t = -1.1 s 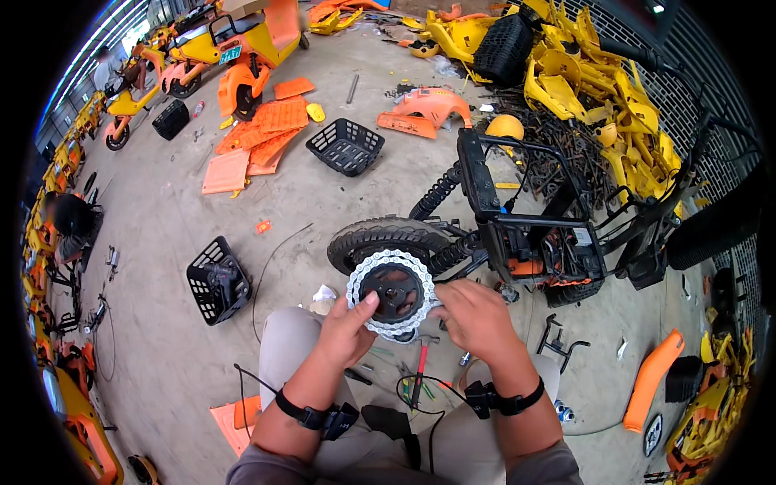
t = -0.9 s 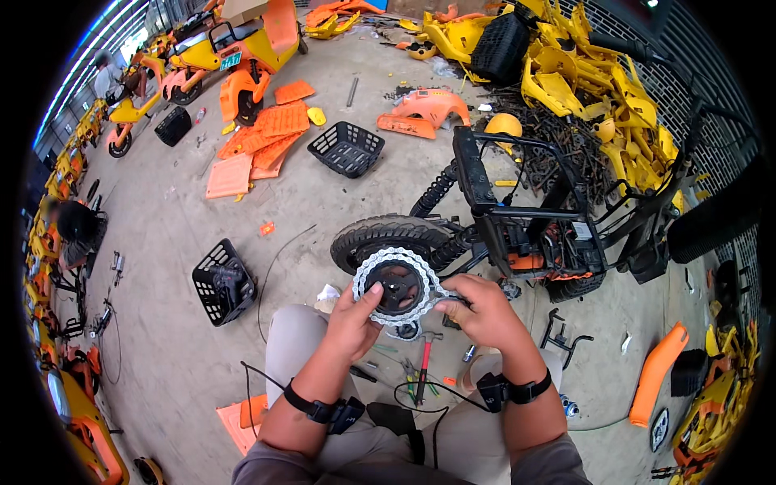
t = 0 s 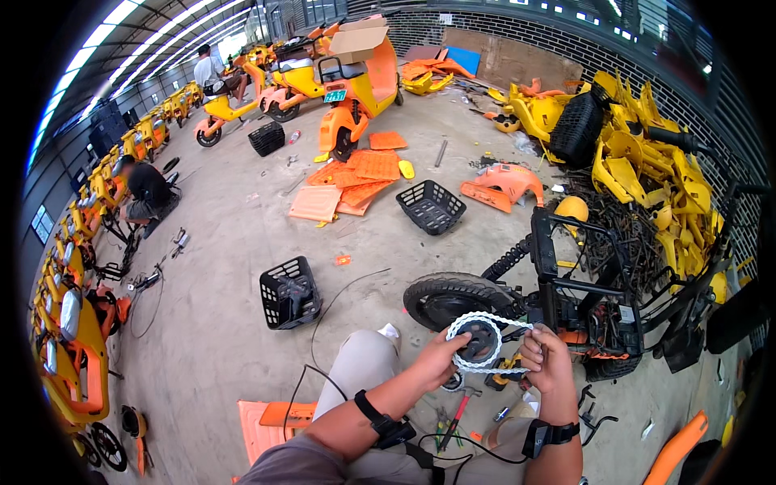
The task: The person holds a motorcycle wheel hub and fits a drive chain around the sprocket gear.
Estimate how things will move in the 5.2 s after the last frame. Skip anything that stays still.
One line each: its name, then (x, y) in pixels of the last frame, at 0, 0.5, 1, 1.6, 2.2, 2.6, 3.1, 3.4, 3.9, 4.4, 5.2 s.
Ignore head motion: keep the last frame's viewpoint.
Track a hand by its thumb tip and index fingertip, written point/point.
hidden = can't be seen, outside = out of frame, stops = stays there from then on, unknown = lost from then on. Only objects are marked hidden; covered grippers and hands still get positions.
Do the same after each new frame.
black round sprocket gear: (477, 341) (474, 342) (479, 347) (445, 331) (455, 328) (456, 335) (462, 355) (459, 363) hidden hidden (473, 344)
silver drive chain: (495, 341) (500, 339) (506, 347) (456, 343) (468, 339) (469, 346) (469, 373) (461, 379) hidden hidden (463, 363)
left hand: (470, 334)/(476, 327) (471, 342)/(474, 329) (466, 328)/(477, 326) (439, 329)/(441, 315) (445, 329)/(449, 312) (447, 333)/(451, 316) (456, 348)/(460, 334) (459, 361)/(461, 350) (445, 348)/(441, 320) (448, 352)/(440, 324) (459, 333)/(469, 326)
right hand: (538, 330)/(533, 332) (550, 333)/(543, 335) (555, 332)/(549, 334) (542, 358)/(546, 353) (498, 367)/(499, 358) (519, 363)/(521, 359) (486, 349)/(477, 356) (466, 362)/(465, 366) (451, 374)/(450, 371) (436, 366)/(435, 365) (486, 346)/(477, 345)

